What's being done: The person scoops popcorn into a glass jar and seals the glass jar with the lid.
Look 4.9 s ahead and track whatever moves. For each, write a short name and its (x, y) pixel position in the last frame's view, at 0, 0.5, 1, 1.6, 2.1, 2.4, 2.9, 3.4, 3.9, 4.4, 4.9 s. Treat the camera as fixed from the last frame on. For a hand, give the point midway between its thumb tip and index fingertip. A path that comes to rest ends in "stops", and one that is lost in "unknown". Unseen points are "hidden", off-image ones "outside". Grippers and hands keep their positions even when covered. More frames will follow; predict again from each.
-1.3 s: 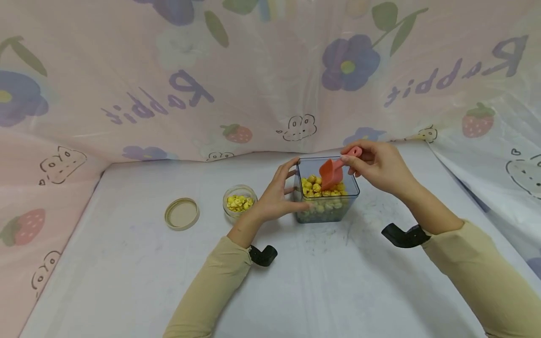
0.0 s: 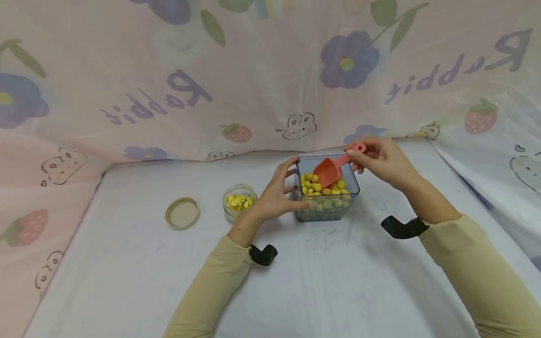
pink plastic scoop: (333, 168) (324, 173) (323, 176) (326, 177) (331, 173) (332, 172) (332, 172) (333, 168) (330, 165) (316, 162) (299, 162)
left hand: (309, 180) (309, 179) (310, 179) (309, 178) (309, 179) (310, 179) (309, 179) (302, 181) (290, 178) (277, 178) (259, 179)
right hand: (350, 151) (346, 161) (345, 164) (355, 163) (364, 164) (365, 164) (365, 165) (368, 161) (365, 157) (352, 151) (334, 149)

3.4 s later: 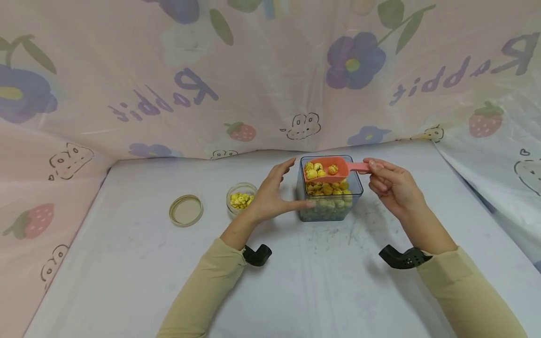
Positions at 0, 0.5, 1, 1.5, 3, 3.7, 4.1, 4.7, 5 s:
pink plastic scoop: (336, 168) (334, 165) (320, 162) (303, 161) (266, 172) (265, 178) (265, 180) (267, 178) (270, 176)
left hand: (306, 181) (294, 177) (281, 177) (263, 178) (243, 195) stops
right hand: (372, 162) (369, 158) (357, 151) (338, 149) (292, 160) (290, 163) (289, 165) (293, 164) (297, 162)

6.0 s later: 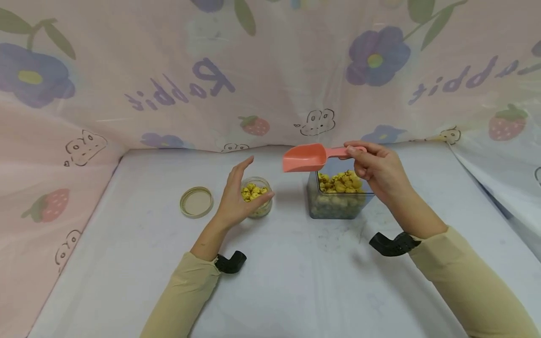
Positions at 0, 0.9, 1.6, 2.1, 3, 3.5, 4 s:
pink plastic scoop: (313, 156) (350, 156) (363, 164) (366, 170) (370, 170) (366, 171) (347, 179)
left hand: (265, 175) (291, 170) (310, 173) (320, 176) (326, 173) stops
right hand: (351, 146) (393, 148) (405, 151) (405, 154) (403, 147) (389, 149) (373, 164)

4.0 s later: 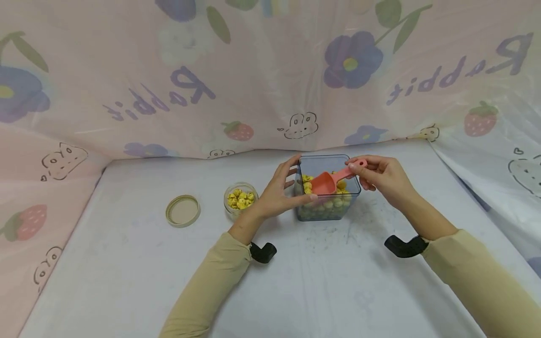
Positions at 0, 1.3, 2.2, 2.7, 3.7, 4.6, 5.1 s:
pink plastic scoop: (330, 180) (324, 176) (330, 172) (333, 167) (325, 162) (305, 159) (287, 161)
left hand: (310, 176) (310, 174) (310, 175) (310, 176) (279, 177) (250, 184) (243, 191)
right hand: (354, 164) (354, 161) (365, 160) (370, 156) (362, 155) (341, 150) (322, 150)

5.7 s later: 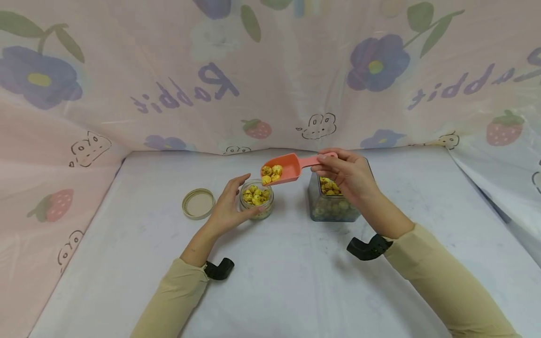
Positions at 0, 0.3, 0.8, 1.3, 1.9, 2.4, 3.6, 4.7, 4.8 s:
pink plastic scoop: (289, 167) (286, 170) (282, 173) (281, 175) (283, 176) (291, 173) (317, 166) (348, 162) (350, 161)
left hand: (258, 193) (257, 195) (257, 195) (257, 195) (257, 195) (257, 195) (279, 181) (306, 176) (309, 176)
right hand: (322, 154) (316, 155) (310, 156) (306, 159) (308, 159) (319, 157) (352, 152) (387, 151) (389, 152)

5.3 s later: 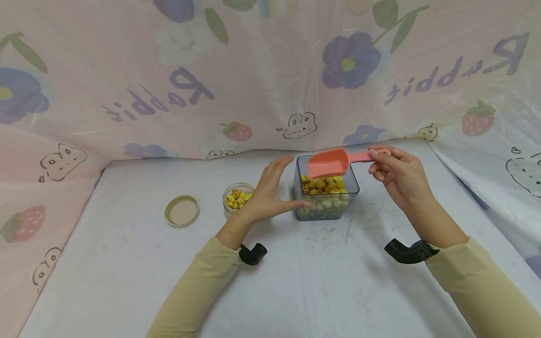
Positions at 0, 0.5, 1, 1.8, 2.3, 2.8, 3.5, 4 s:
pink plastic scoop: (336, 161) (338, 164) (342, 162) (342, 161) (341, 162) (328, 172) (323, 177) (325, 177)
right hand: (375, 150) (374, 151) (377, 147) (370, 140) (364, 139) (345, 154) (344, 162) (351, 160)

